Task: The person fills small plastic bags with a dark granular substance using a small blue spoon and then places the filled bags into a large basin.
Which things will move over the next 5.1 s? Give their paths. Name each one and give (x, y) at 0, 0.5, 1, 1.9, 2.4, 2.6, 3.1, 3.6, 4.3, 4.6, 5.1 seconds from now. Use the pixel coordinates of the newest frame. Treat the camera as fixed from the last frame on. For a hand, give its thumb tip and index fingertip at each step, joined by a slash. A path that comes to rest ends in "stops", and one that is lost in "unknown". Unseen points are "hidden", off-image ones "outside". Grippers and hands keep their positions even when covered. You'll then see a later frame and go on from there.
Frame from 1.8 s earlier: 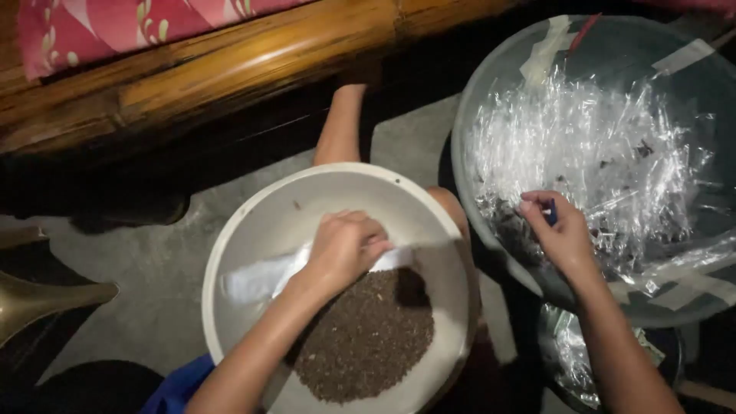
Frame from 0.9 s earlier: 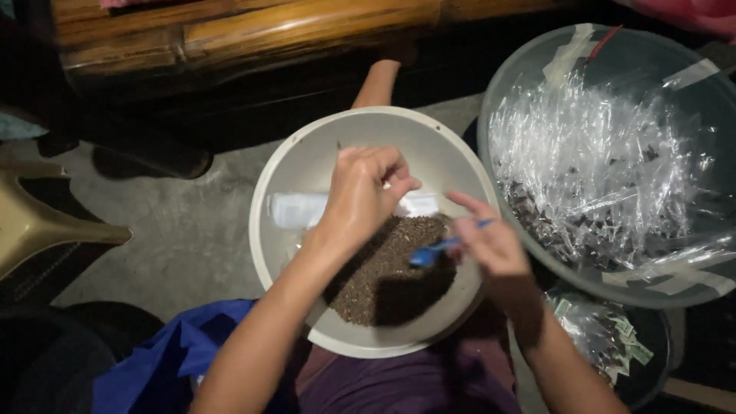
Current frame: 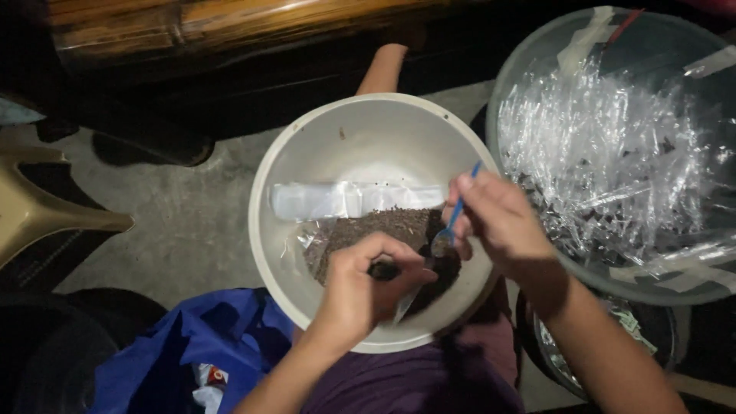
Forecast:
small blue spoon: (454, 214) hidden hidden (472, 221) (451, 261) (486, 244) (561, 206) (423, 199) (484, 193) (473, 196) (458, 200)
small clear plastic bag: (411, 290) (407, 227) (415, 201) (426, 225) (401, 210) (505, 184) hidden hidden hidden hidden hidden
small clear plastic bag: hidden hidden hidden hidden hidden hidden (398, 197) (409, 219) (421, 277) (402, 229) (405, 198)
left hand: (427, 278)/(416, 270) (437, 201)/(411, 177) (385, 191)/(390, 191) (416, 232)/(406, 222) (327, 109)/(328, 121) (408, 108)/(403, 101) (407, 171)/(406, 179) (422, 234)/(391, 209) (449, 254)/(416, 212) (442, 205)/(396, 175) (366, 181)/(370, 180)
right hand: (465, 179)/(451, 201) (393, 264)/(386, 261) (519, 235)/(471, 233) (433, 253)/(452, 237) (425, 244)/(425, 256) (502, 200)/(506, 200) (584, 180)/(549, 188) (413, 218)/(406, 219) (485, 182)/(463, 194) (378, 271)/(376, 267) (499, 229)/(455, 215)

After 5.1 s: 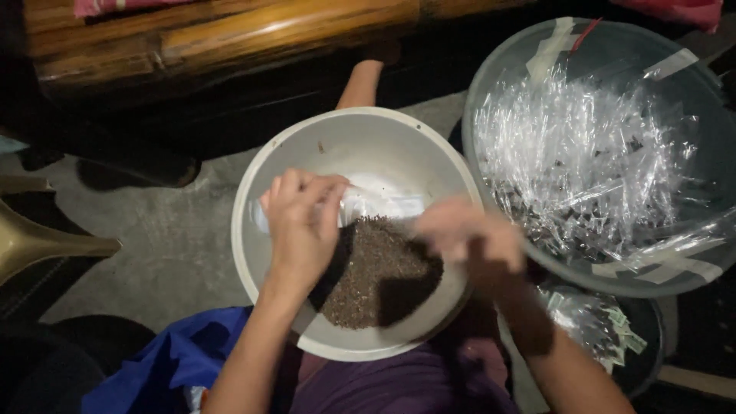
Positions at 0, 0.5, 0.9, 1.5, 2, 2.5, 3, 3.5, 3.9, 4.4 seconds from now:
small blue spoon: (432, 204) (424, 207) (449, 224) (457, 246) (454, 237) (452, 227) (420, 237) (410, 235) (404, 213) (413, 223)
small clear plastic bag: (379, 205) (399, 229) (402, 227) (394, 207) (559, 179) hidden hidden hidden hidden hidden
small clear plastic bag: hidden hidden hidden hidden hidden hidden hidden (391, 196) (389, 208) (373, 213)
left hand: (343, 189)/(346, 189) (394, 226)/(408, 229) (390, 227)/(384, 220) (319, 95)/(320, 100) (404, 188)/(400, 187) (386, 165)/(384, 165) (385, 159)/(385, 148) (392, 174)/(394, 176) (402, 193)/(401, 182) (385, 188)/(379, 174)
right hand: (467, 230)/(426, 219) (405, 200)/(419, 202) (423, 235)/(419, 237) (424, 231)/(423, 234) (574, 190)/(557, 194) (459, 212)/(438, 211) (428, 219)/(410, 200) (417, 216)/(410, 190) (407, 197)/(401, 205) (418, 206)/(423, 184)

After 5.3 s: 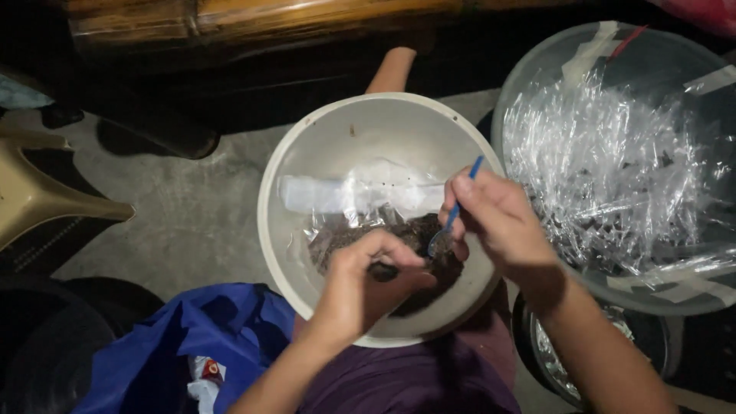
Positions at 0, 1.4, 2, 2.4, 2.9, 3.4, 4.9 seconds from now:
small blue spoon: (455, 208) (460, 183) (468, 232) (438, 264) (447, 244) (457, 222) (523, 192)
small clear plastic bag: (412, 287) (434, 232) (419, 244) (379, 218) (595, 200) hidden hidden
small clear plastic bag: hidden hidden hidden hidden (402, 242) (420, 219) (396, 217)
left hand: (429, 283)/(410, 269) (436, 220)/(451, 226) (421, 240)/(421, 235) (298, 118)/(298, 126) (396, 278)/(401, 285) (460, 218)/(465, 203) (439, 256)/(422, 229)
right hand: (460, 185)/(448, 202) (453, 185)/(444, 200) (432, 233)/(434, 244) (411, 253)/(415, 265) (605, 198)/(624, 187) (433, 232)/(420, 210) (506, 193)/(482, 199)

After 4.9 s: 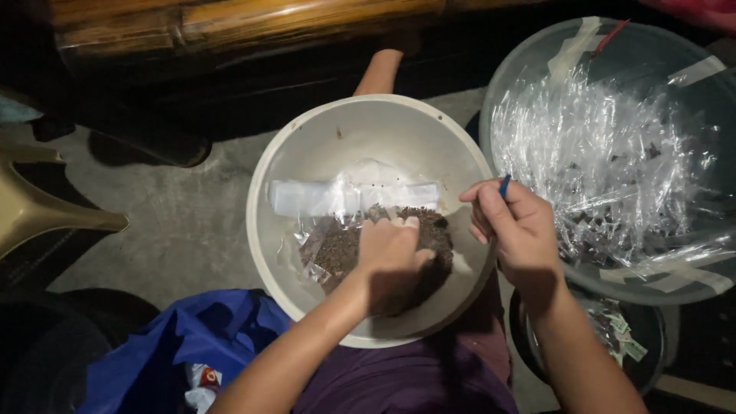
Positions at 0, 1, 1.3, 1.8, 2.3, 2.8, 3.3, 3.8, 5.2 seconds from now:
small blue spoon: (504, 189) (409, 231) (435, 221) (519, 182) (459, 199) (447, 207) (437, 214) (429, 219) (592, 185)
small clear plastic bag: (385, 219) (389, 234) (385, 279) (410, 262) (412, 212) (403, 214) (382, 231) (402, 227) (578, 184)
left hand: (429, 256)/(411, 229) (393, 227)/(354, 199) (416, 258)/(395, 243) (434, 243)/(421, 217) (440, 216)/(415, 152) (461, 252)/(429, 161) (377, 184)/(389, 181) (395, 205)/(405, 209) (419, 179)/(408, 178)
right hand: (488, 190)/(465, 197) (400, 229)/(404, 240) (438, 202)/(428, 217) (511, 183)/(485, 179) (427, 217)/(424, 207) (423, 222)/(409, 209) (400, 253)/(384, 275) (412, 215)/(408, 218) (568, 179)/(598, 162)

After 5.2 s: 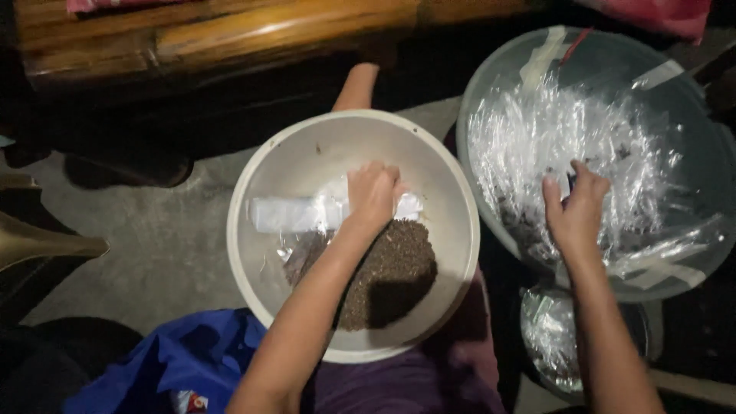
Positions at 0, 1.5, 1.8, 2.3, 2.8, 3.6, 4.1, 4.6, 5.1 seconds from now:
small blue spoon: (570, 185) (448, 202) (457, 213) (472, 229) (422, 214) (418, 253) (521, 205) (517, 209) (426, 238)
small clear plastic bag: (397, 205) (393, 292) (375, 239) (381, 206) (406, 249) (384, 257) (500, 183) hidden hidden
small clear plastic bag: hidden hidden hidden hidden hidden hidden hidden (401, 187) (417, 204)
left hand: (403, 185)/(393, 184) (424, 262)/(398, 229) (404, 216)/(362, 191) (348, 195)/(351, 196) (395, 238)/(411, 240) (381, 239)/(387, 236) (352, 141)/(349, 123) (403, 170)/(400, 167) (426, 172)/(417, 169)
right hand: (548, 180)/(576, 162) (445, 196)/(428, 207) (350, 274)/(361, 263) (436, 237)/(428, 227) (407, 211)/(412, 220) (389, 245)/(391, 244) (499, 197)/(500, 198) (527, 181)/(504, 197) (432, 210)/(420, 210)

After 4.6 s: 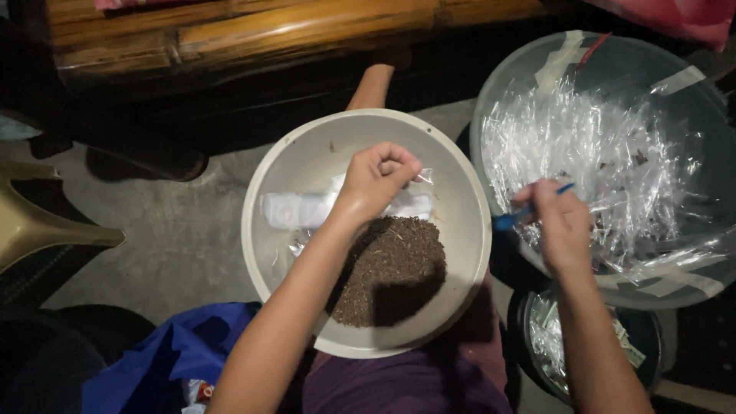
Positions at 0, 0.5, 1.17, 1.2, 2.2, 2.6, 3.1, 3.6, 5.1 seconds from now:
small blue spoon: (529, 209) (437, 235) (446, 233) (442, 236) (442, 215) (484, 195) hidden hidden hidden
small clear plastic bag: (414, 184) (430, 200) (408, 211) (407, 210) (400, 290) (381, 281) (410, 225) (387, 247) (470, 217)
left hand: (417, 168)/(414, 164) (440, 168)/(431, 166) (413, 203)/(421, 194) (412, 200)/(416, 192) (419, 280)/(400, 267) (411, 245)/(409, 235) (439, 243)/(423, 211) (397, 224)/(393, 207) (388, 138)/(383, 135)
right hand: (540, 181)/(517, 197) (444, 206)/(433, 207) (457, 210)/(435, 189) (456, 210)/(434, 185) (449, 187)/(435, 205) (490, 184)/(470, 188) (455, 233)/(434, 231) (394, 276)/(379, 285) (463, 231)/(468, 224)

